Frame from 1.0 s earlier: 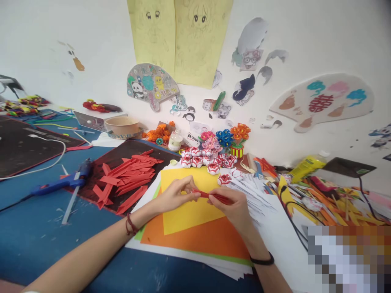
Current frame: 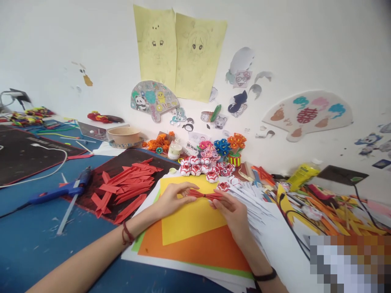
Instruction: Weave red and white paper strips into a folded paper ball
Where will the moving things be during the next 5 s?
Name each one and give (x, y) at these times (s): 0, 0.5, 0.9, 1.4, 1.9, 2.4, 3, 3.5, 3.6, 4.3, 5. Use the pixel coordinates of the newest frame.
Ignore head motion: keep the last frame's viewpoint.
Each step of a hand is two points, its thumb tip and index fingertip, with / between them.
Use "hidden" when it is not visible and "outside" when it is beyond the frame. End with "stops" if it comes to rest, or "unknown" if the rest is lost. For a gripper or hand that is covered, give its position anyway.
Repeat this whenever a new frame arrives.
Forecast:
bundle of folded red paper strips: (205, 195) (203, 198) (202, 197) (201, 196) (202, 200) (201, 201) (201, 197) (204, 198) (204, 197) (203, 199) (204, 204)
left hand: (197, 198)/(198, 191) (196, 198)/(196, 195) (195, 199)/(192, 199) (197, 199)/(194, 192) (197, 199)/(191, 200) (195, 199)/(190, 202) (197, 196)/(189, 197) (197, 202)/(194, 194) (197, 201)/(195, 193) (197, 205)/(189, 203) (198, 205)/(194, 202)
right hand: (215, 199)/(214, 190) (216, 200)/(212, 193) (216, 199)/(211, 192) (216, 201)/(211, 192) (213, 203)/(210, 198) (214, 203)/(209, 197) (216, 202)/(215, 198) (217, 202)/(217, 204) (217, 202)/(217, 205) (217, 203)/(215, 206) (210, 208)/(207, 201)

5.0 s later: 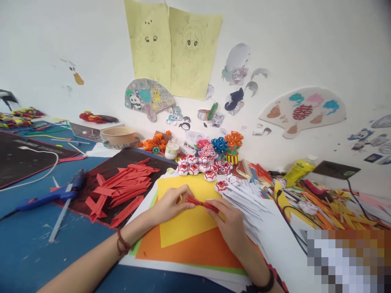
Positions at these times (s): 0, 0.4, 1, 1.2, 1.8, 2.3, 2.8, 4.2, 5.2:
bundle of folded red paper strips: (202, 204) (201, 206) (203, 212) (204, 213) (202, 214) (204, 214) (204, 213) (204, 213) (201, 204)
left hand: (196, 205)/(192, 202) (196, 209)/(198, 207) (200, 214)/(201, 213) (200, 214)/(202, 213) (200, 215)/(201, 215) (201, 215)/(202, 215) (201, 215)/(203, 213) (201, 213)/(202, 212) (198, 204)/(199, 202)
right hand: (209, 207)/(205, 201) (206, 210)/(203, 202) (204, 215)/(203, 214) (206, 214)/(206, 214) (204, 216)/(202, 215) (205, 216)/(206, 217) (206, 215)/(203, 215) (209, 216)/(207, 216) (210, 208)/(209, 198)

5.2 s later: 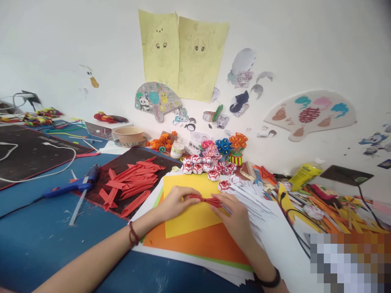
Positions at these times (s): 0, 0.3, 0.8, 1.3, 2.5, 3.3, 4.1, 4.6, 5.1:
bundle of folded red paper strips: (204, 200) (206, 204) (206, 203) (210, 198) (204, 203) (206, 205) (204, 208) (204, 209) (205, 214)
left hand: (201, 200)/(202, 199) (205, 204)/(205, 205) (205, 203)/(205, 204) (203, 201)/(203, 195) (201, 211)/(205, 203) (200, 215)/(201, 220) (200, 210)/(197, 215) (202, 209)/(199, 215) (206, 216)/(210, 199)
right hand: (212, 204)/(212, 195) (207, 206)/(208, 205) (209, 206)/(207, 203) (216, 199)/(217, 189) (209, 211)/(212, 185) (212, 208)/(206, 197) (208, 209)/(203, 206) (205, 211)/(202, 211) (209, 213)/(207, 216)

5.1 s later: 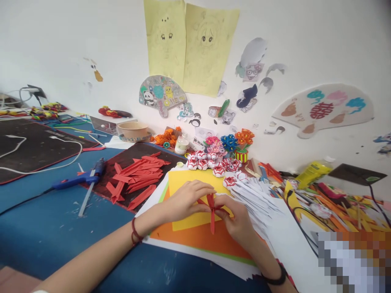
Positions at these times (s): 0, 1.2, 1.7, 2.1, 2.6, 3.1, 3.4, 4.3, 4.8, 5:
left hand: (213, 211)/(216, 194) (215, 211)/(209, 209) (215, 213)/(210, 216) (212, 209)/(213, 211) (209, 208)/(207, 211) (209, 203)/(205, 208) (207, 206)/(205, 208) (209, 199)/(203, 206) (206, 199)/(200, 204) (207, 202)/(201, 205)
right hand: (216, 208)/(214, 211) (220, 208)/(212, 208) (222, 208)/(215, 213) (218, 210)/(213, 209) (215, 210)/(210, 210) (214, 206)/(216, 203) (215, 204)/(215, 202) (215, 205)/(211, 208) (205, 212)/(208, 211) (212, 210)/(209, 211)

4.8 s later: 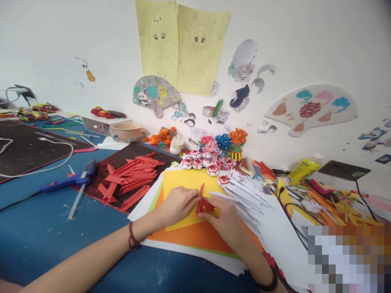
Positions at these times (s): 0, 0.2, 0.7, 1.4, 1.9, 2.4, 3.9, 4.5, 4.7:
bundle of folded red paper strips: (202, 201) (203, 202) (205, 202) (205, 201) (207, 208) (207, 208) (203, 224) (206, 222) (205, 217)
left hand: (200, 197)/(194, 203) (201, 200)/(195, 204) (202, 199)/(197, 203) (204, 203)/(202, 206) (207, 210)/(202, 213) (206, 208)/(203, 215) (195, 224)/(193, 225) (197, 223)/(196, 224) (198, 219)/(199, 223)
right hand: (198, 211)/(201, 209) (206, 208)/(202, 209) (204, 208)/(202, 204) (208, 205)/(206, 200) (213, 207)/(211, 212) (207, 208)/(207, 209) (211, 228)/(211, 232) (209, 225)/(211, 227) (211, 219)/(206, 220)

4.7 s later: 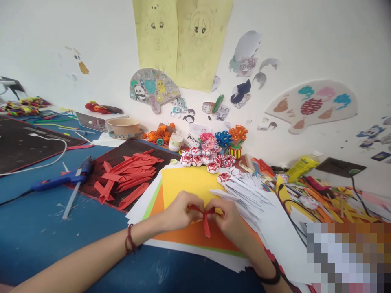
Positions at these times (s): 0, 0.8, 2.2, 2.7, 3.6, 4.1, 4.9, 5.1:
bundle of folded red paper strips: (205, 215) (208, 223) (206, 209) (205, 209) (202, 208) (203, 212) (200, 195) (202, 197)
left hand: (198, 217)/(199, 221) (208, 225)/(210, 201) (206, 217)/(197, 212) (202, 209)/(196, 212) (202, 214)/(197, 212) (208, 220)/(192, 221) (201, 199)/(194, 203) (200, 193)/(194, 197)
right hand: (212, 217)/(207, 218) (210, 217)/(212, 215) (203, 210)/(207, 212) (205, 221)/(204, 205) (202, 223)/(201, 204) (210, 221)/(203, 212) (208, 202)/(206, 198) (210, 203)/(208, 198)

